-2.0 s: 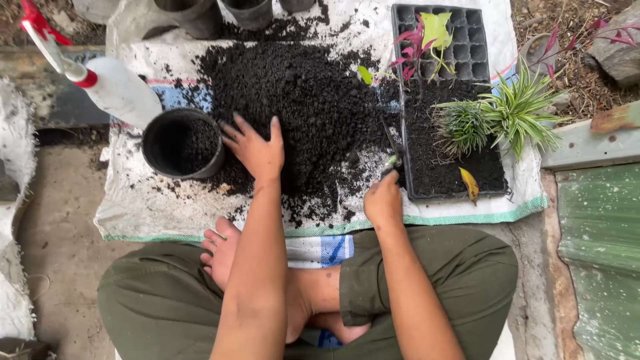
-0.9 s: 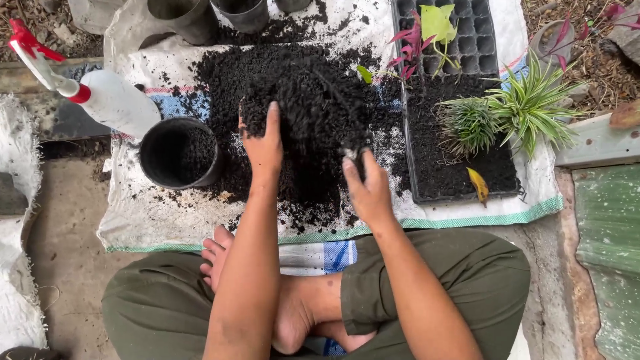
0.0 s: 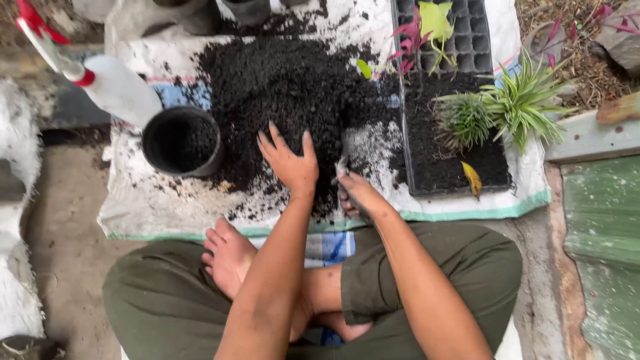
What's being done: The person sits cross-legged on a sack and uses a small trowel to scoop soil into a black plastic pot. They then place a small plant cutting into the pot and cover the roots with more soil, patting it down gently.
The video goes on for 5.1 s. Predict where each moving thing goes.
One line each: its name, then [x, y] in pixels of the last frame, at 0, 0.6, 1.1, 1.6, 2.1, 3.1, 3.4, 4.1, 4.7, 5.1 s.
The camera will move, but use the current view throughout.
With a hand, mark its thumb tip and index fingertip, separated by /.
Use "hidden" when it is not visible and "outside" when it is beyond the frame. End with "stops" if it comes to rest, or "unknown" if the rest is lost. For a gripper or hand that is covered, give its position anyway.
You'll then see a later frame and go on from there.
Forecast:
small metal garden trowel: [342, 165] [330, 136] [367, 141] [324, 163] [378, 132] [364, 123] [369, 130] [359, 110] [329, 129] [327, 104]
left hand: [305, 133]/[270, 124] [264, 100]/[247, 98] [278, 123]/[253, 112] [288, 110]/[265, 115] [269, 111]/[231, 100] [252, 91]/[237, 77] [262, 104]/[222, 98] [254, 72]/[240, 68] [274, 87]/[262, 91] [269, 63]/[271, 61]
right hand: [339, 173]/[337, 180] [325, 157]/[326, 154] [354, 166]/[353, 166] [320, 170]/[316, 173] [367, 155]/[368, 155] [351, 148]/[353, 146] [366, 149]/[366, 152] [359, 130]/[353, 135] [329, 142]/[321, 151] [323, 127]/[315, 134]

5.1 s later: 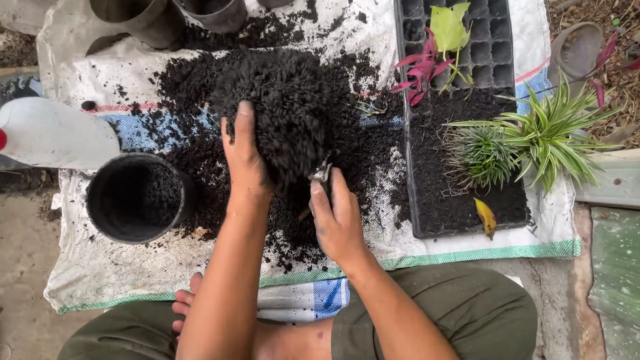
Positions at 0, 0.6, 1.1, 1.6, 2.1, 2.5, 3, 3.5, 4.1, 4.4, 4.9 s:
small metal garden trowel: [321, 168] [338, 138] [412, 119] [390, 135] [348, 185] [367, 228] stops
single-leaf green plant cutting: [368, 106] [368, 106] [337, 108] [300, 111] [276, 235] [307, 241] [305, 205] [307, 172] [291, 180] [276, 198] [331, 173]
left hand: [246, 110]/[251, 95] [293, 123]/[274, 93] [362, 104]/[366, 95] [293, 92]/[291, 82] [282, 227]/[275, 216] [297, 240]/[293, 231] [295, 237]/[302, 230] [293, 226]/[288, 203] [303, 229]/[304, 223] [304, 228]/[305, 227] [314, 231]/[314, 223]
right hand: [316, 182]/[307, 183] [332, 171]/[337, 166] [390, 145]/[400, 144] [366, 159]/[363, 151] [320, 203]/[322, 182] [321, 242]/[321, 227] [301, 242]/[307, 236] [321, 219]/[320, 215] [312, 225]/[312, 215] [316, 222]/[316, 217] [330, 210]/[329, 209]

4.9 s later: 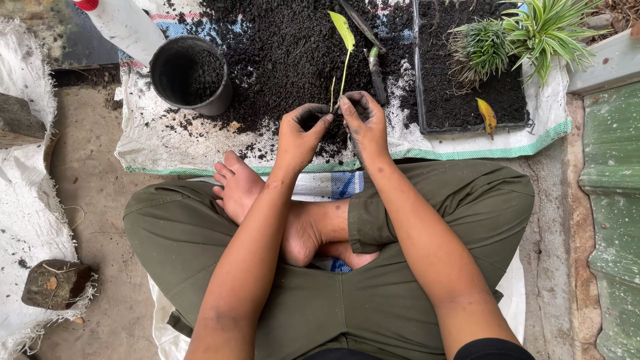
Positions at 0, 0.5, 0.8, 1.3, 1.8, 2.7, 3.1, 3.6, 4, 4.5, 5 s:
single-leaf green plant cutting: [346, 62] [327, 61] [303, 70] [354, 70] [327, 72] [323, 66] [317, 66] [309, 66] [310, 68] [305, 66] [305, 64]
left hand: [330, 119]/[329, 114] [333, 116]/[332, 114] [333, 116]/[330, 115] [322, 111]/[325, 113] [322, 110]/[321, 110] [330, 115]/[325, 111] [326, 115]/[324, 110] [315, 111]/[310, 107] [314, 111]/[309, 106] [309, 108]/[303, 103] [307, 107]/[301, 102]
right hand: [344, 100]/[343, 102] [337, 107]/[331, 106] [333, 109]/[332, 104] [324, 117]/[332, 114] [329, 113]/[331, 113] [340, 108]/[339, 109] [349, 103]/[345, 107] [341, 139]/[342, 135] [339, 163]/[342, 162] [335, 164]/[338, 161] [383, 85]/[386, 80]

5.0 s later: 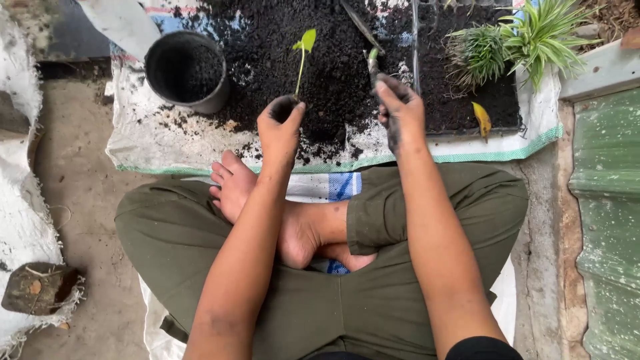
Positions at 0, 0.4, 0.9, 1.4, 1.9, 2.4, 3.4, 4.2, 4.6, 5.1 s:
small metal garden trowel: [374, 53] [374, 53] [374, 53] [374, 53] [374, 53] [374, 53] [366, 67] [280, 130] [275, 131] [274, 127]
single-leaf green plant cutting: [302, 62] [299, 62] [298, 69] [288, 77] [288, 101] [269, 138] [210, 135] hidden hidden hidden
left hand: [304, 105]/[297, 99] [313, 111]/[306, 104] [319, 114]/[313, 109] [309, 109]/[257, 66] [327, 127]/[324, 117] [324, 140]/[325, 138] [259, 123]/[260, 118] [249, 115]/[243, 113] stops
right hand: [380, 85]/[382, 81] [337, 109]/[336, 108] [331, 116]/[329, 111] [335, 109]/[335, 106] [335, 119]/[334, 115] [356, 95]/[363, 84] [357, 112]/[368, 109] [305, 149]/[316, 140] [297, 150]/[308, 140] [298, 148]/[306, 135]

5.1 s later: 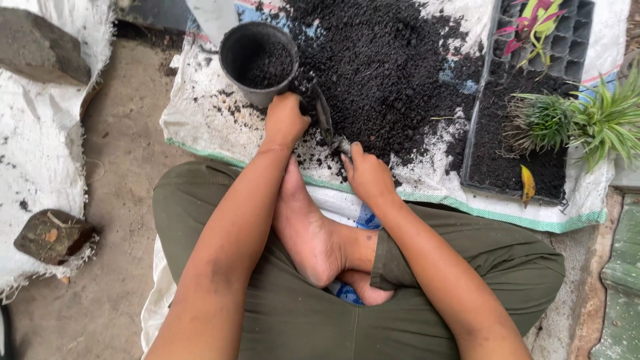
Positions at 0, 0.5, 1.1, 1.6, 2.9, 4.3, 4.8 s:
small metal garden trowel: [331, 134] [347, 120] [429, 106] [437, 111] [428, 116] [333, 141] [333, 146]
single-leaf green plant cutting: hidden hidden [296, 109] [378, 110] [306, 110] [304, 124] [311, 110]
left hand: [306, 116]/[300, 112] [317, 115]/[318, 106] [350, 111]/[359, 105] [379, 114]/[385, 94] [318, 118]/[310, 111] [306, 112]/[306, 116] [308, 120]/[299, 113]
right hand: [347, 160]/[356, 148] [361, 145]/[370, 139] [411, 128]/[426, 113] [395, 120]/[392, 121] [417, 145]/[433, 138] [348, 165]/[353, 151] [347, 165]/[351, 150]

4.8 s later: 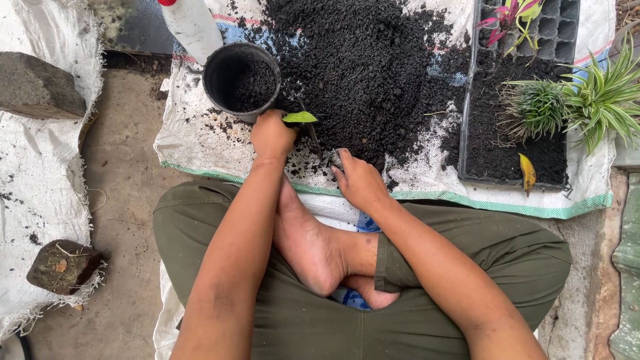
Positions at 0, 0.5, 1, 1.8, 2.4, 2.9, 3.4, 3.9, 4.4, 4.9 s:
small metal garden trowel: [322, 152] [325, 139] [326, 138] [407, 98] [424, 117] stops
single-leaf green plant cutting: [298, 118] [294, 106] [295, 99] [305, 114] [299, 81] [310, 76] [318, 90] [339, 116] [370, 95] [344, 99]
left hand: [295, 128]/[287, 122] [296, 126]/[286, 125] [297, 120]/[288, 120] [327, 98]/[329, 91] [307, 73]/[305, 106] [313, 85]/[320, 97] [330, 99]/[331, 103] [362, 109]/[362, 130] [369, 133]/[366, 127] [366, 131]/[363, 128]
right hand: [337, 170]/[340, 154] [340, 156]/[342, 145] [343, 156]/[351, 145] [371, 117]/[375, 99] [317, 126]/[315, 131] [312, 143]/[315, 140] [385, 151]/[388, 134] [356, 161]/[357, 156] [365, 147]/[371, 136] [366, 145]/[372, 135]

